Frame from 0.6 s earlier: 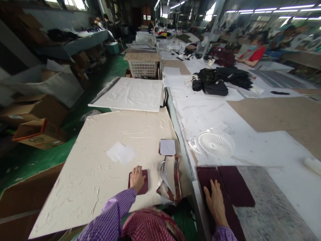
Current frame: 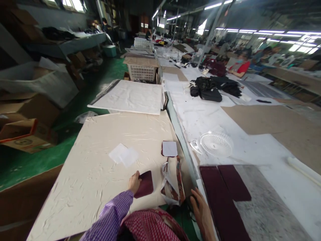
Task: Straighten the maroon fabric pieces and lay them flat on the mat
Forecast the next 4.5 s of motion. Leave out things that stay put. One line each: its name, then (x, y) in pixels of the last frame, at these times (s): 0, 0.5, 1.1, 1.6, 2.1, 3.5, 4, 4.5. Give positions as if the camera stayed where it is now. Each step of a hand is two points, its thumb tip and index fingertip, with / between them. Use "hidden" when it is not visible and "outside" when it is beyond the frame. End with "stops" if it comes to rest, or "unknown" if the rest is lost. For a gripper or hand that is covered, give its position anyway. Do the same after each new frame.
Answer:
stack of maroon fabric pieces: (143, 184) (148, 185) (143, 183) (141, 189) (138, 193) (137, 188) (134, 191) (142, 173)
left hand: (143, 177)/(141, 175) (142, 180)/(141, 178) (137, 179)/(135, 178) (137, 185)/(135, 184) (129, 174)/(127, 164) (140, 167)/(150, 169) unknown
right hand: (191, 196)/(190, 191) (159, 182)/(155, 173) (155, 177)/(150, 170) (159, 183)/(152, 175) (152, 190)/(154, 194) (146, 185)/(153, 162) (148, 185)/(153, 164) (152, 171)/(151, 174)

